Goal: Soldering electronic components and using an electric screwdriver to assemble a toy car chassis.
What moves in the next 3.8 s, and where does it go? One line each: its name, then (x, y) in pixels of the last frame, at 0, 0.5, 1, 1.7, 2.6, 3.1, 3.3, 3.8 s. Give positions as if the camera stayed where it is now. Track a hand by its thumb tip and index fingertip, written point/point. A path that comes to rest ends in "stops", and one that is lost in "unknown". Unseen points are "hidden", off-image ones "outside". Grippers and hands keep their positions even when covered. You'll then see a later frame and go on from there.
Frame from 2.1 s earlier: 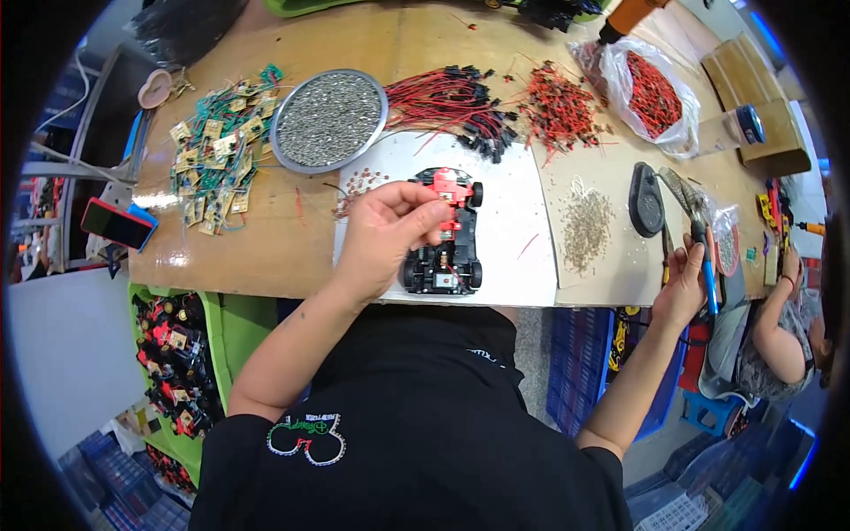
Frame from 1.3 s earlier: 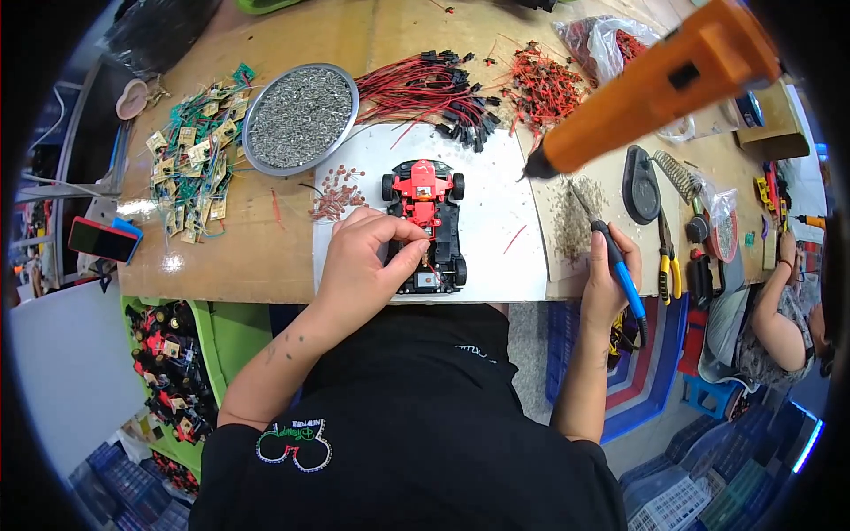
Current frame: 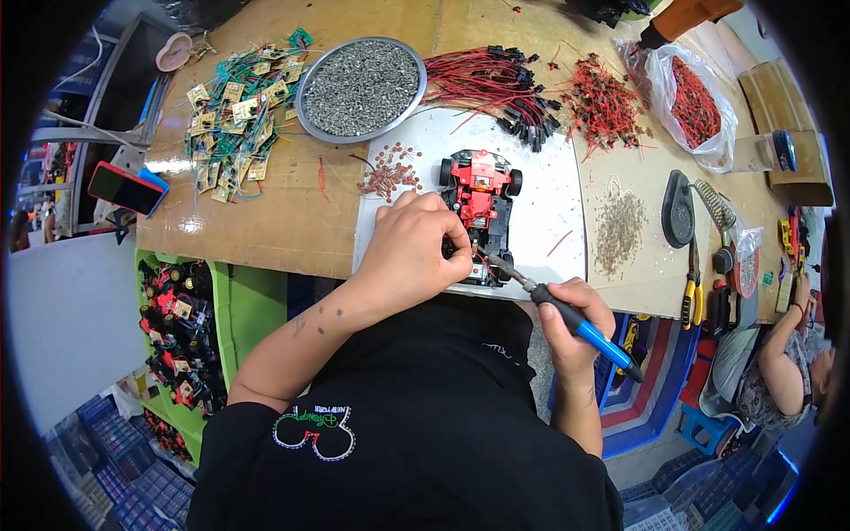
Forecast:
blue soldering iron: (563, 313) (572, 305) (583, 301) (560, 252) (495, 231) (529, 227) (540, 229) (569, 228)
green and tan circuit board with wires: hidden hidden hidden hidden (435, 224) (464, 220) (480, 217) (506, 220)
left hand: (461, 256)/(454, 255) (459, 255)/(453, 251) (466, 249)/(457, 243) (267, 180)/(259, 180) (404, 244)/(408, 228) (443, 255)/(445, 220) (463, 264)/(460, 246) (431, 242)/(428, 226)
right hand: (540, 304)/(550, 286) (545, 299)/(557, 280) (561, 294)/(575, 272) (538, 251)/(543, 225) (439, 239)/(455, 202) (471, 230)/(500, 193) (480, 228)/(520, 186) (520, 226)/(549, 181)

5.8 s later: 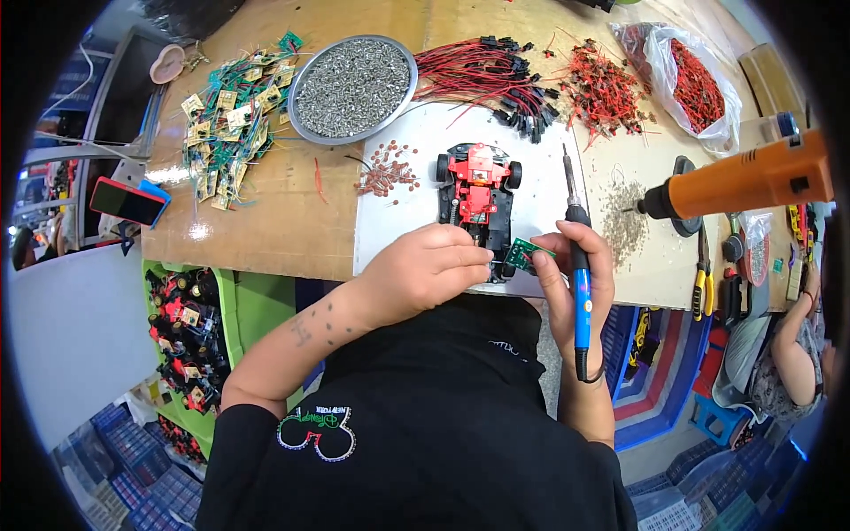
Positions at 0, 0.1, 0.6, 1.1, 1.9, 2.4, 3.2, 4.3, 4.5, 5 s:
blue soldering iron: (580, 256) (578, 255) (570, 255) (567, 251) (577, 324) (594, 268) (582, 246) (575, 197) stops
green and tan circuit board with wires: (526, 255) (526, 255) (516, 248) (516, 236) (513, 229) (504, 222) (529, 234) (535, 239) stops
left hand: (468, 279)/(484, 271) (482, 275)/(491, 260) (490, 260)/(488, 248) (492, 252)/(489, 246) (488, 244)/(486, 246) (486, 239)/(485, 244) (503, 245)/(505, 243) (505, 264)/(504, 252) (501, 267)/(501, 255) (494, 236)/(488, 233)
right hand: (538, 255)/(558, 222) (534, 255)/(555, 222) (525, 253)/(543, 219) (531, 246)/(545, 208) (548, 316)/(568, 295) (553, 265)/(572, 232) (538, 227)/(554, 189) (557, 230)/(571, 196) stops

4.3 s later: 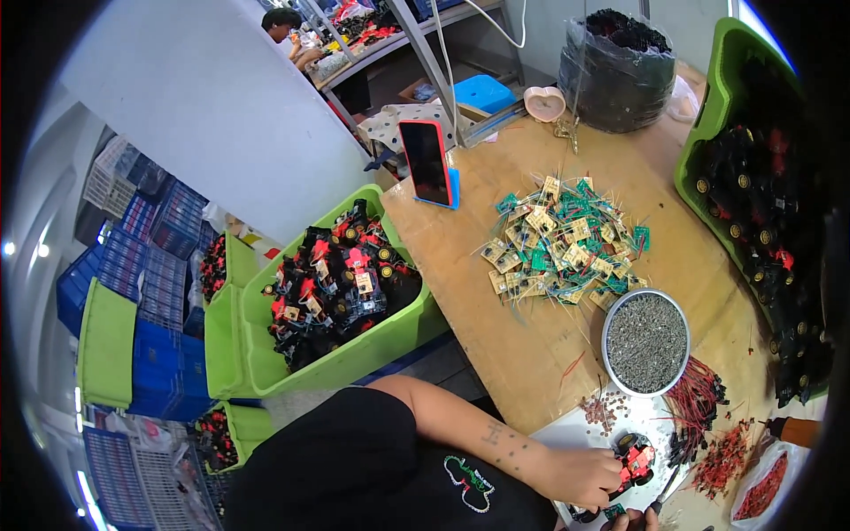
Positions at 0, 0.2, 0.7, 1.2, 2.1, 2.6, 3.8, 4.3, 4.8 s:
blue soldering iron: (652, 511) (653, 512) (652, 516) (652, 517) (647, 518) (651, 514) (647, 516) (646, 516) (637, 527)
left hand: (588, 511)/(594, 504) (585, 509)/(591, 503) (599, 489)/(598, 484) (605, 474)/(610, 471) (607, 504)/(609, 499) stops

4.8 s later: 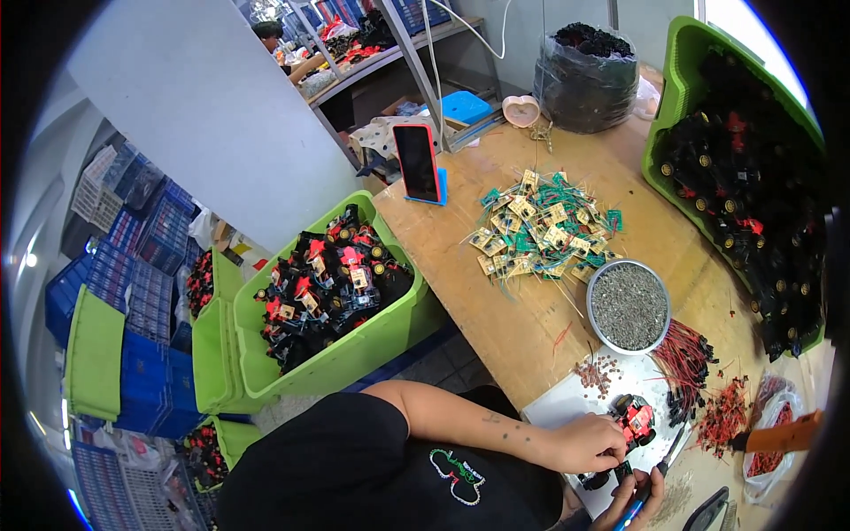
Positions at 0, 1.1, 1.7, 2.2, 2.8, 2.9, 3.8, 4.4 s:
blue soldering iron: (649, 487) (644, 485) (641, 490) (643, 502) outside outside (646, 494) (632, 492)
left hand: (612, 464)/(610, 462) (608, 457)/(609, 453) (613, 458)/(613, 454) (616, 457)/(615, 452) (615, 453)/(612, 451) (615, 453)/(612, 451) (614, 456)/(624, 447) (626, 455)/(627, 447)
right hand: (632, 477)/(657, 468) (629, 467)/(652, 455) (626, 471)/(651, 461) (630, 483)/(660, 473) (596, 522)/(617, 520) (597, 522)/(618, 519) (620, 480)/(663, 466) (601, 480)/(645, 462)

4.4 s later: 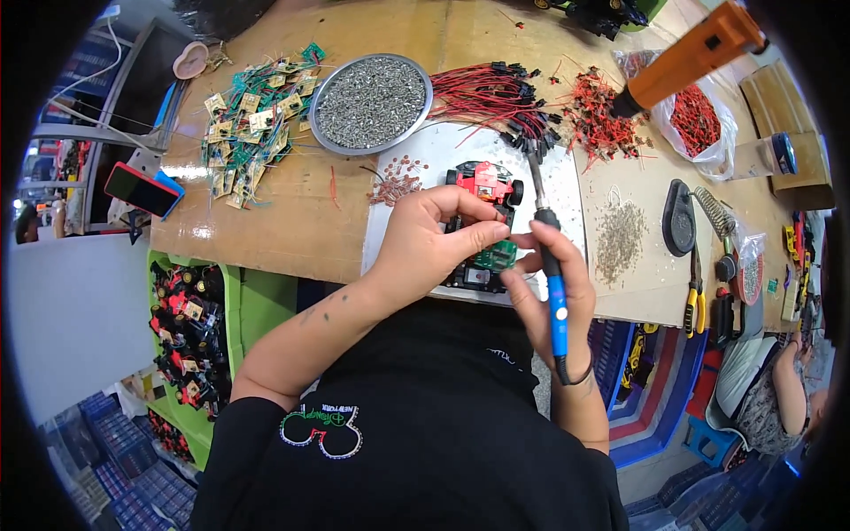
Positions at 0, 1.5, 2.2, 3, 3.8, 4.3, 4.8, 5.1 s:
blue soldering iron: (551, 263) (536, 260) (551, 315) (556, 308) (569, 311) (645, 293) (639, 278) (630, 295)
green and tan circuit board with wires: (495, 255) (476, 277) (476, 276) (476, 276) (476, 275) (466, 276) stops
left hand: (500, 233)/(494, 224) (476, 249)/(472, 241) unknown
right hand: (504, 278)/(530, 223) (513, 256)/(520, 220) (525, 302)/(541, 286) (531, 296)/(545, 279) (545, 299)/(560, 279) (632, 274)/(645, 263) (627, 259)/(638, 249) (612, 276)/(624, 260)

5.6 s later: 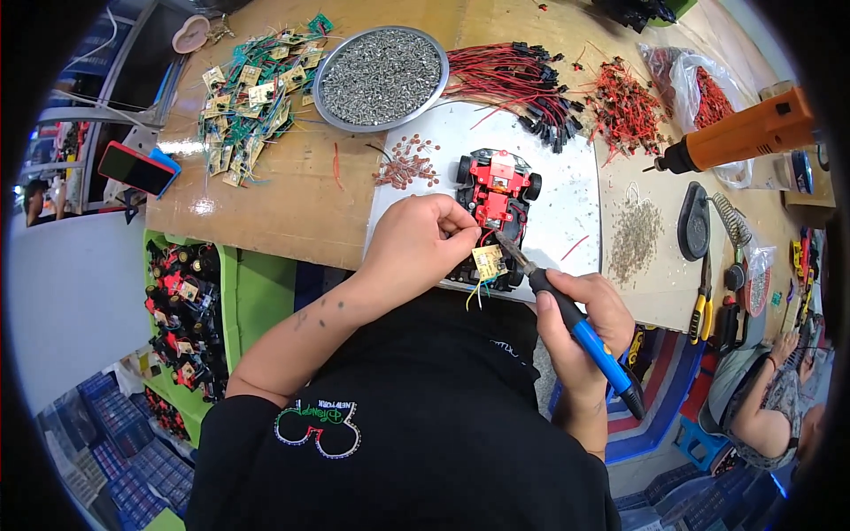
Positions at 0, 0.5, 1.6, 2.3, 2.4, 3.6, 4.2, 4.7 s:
blue soldering iron: (566, 311) (547, 316) (525, 280) (583, 274) (585, 271) (582, 271) (591, 275) hidden
green and tan circuit board with wires: (489, 262) (492, 258) (485, 253) (476, 233) (475, 234) (475, 237) stops
left hand: (474, 233)/(467, 232) (476, 229)/(469, 229) (475, 231)/(473, 227) (487, 189)/(478, 189) (485, 189)/(475, 189) (481, 190)/(469, 191) (491, 192)/(478, 189) (492, 193)/(474, 191)
right hand: (541, 296)/(553, 277) (529, 301)/(539, 278) (493, 274)/(502, 257) (540, 272)/(571, 230) (543, 273)/(574, 231) (554, 258)/(568, 236) (565, 259)/(579, 238) unknown

